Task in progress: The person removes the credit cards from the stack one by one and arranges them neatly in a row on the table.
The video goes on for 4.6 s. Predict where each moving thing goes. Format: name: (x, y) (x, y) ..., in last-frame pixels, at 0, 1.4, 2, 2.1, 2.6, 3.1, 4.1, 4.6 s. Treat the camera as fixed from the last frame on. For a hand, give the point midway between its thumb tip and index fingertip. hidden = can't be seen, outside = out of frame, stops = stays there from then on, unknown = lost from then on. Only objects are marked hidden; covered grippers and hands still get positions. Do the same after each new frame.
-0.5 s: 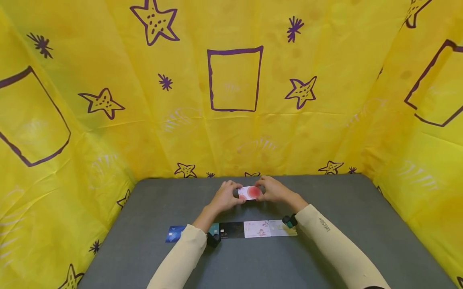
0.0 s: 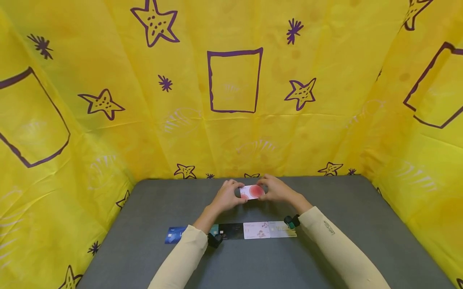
white and red credit card: (252, 192) (268, 196) (285, 207) (286, 207) (290, 213) (296, 218) (308, 227) (306, 228)
left hand: (243, 195) (260, 199) (275, 210) (277, 211) (281, 216) (287, 223) (298, 232) (297, 233)
right hand: (255, 194) (273, 198) (290, 209) (291, 211) (296, 215) (301, 221) (313, 231) (312, 233)

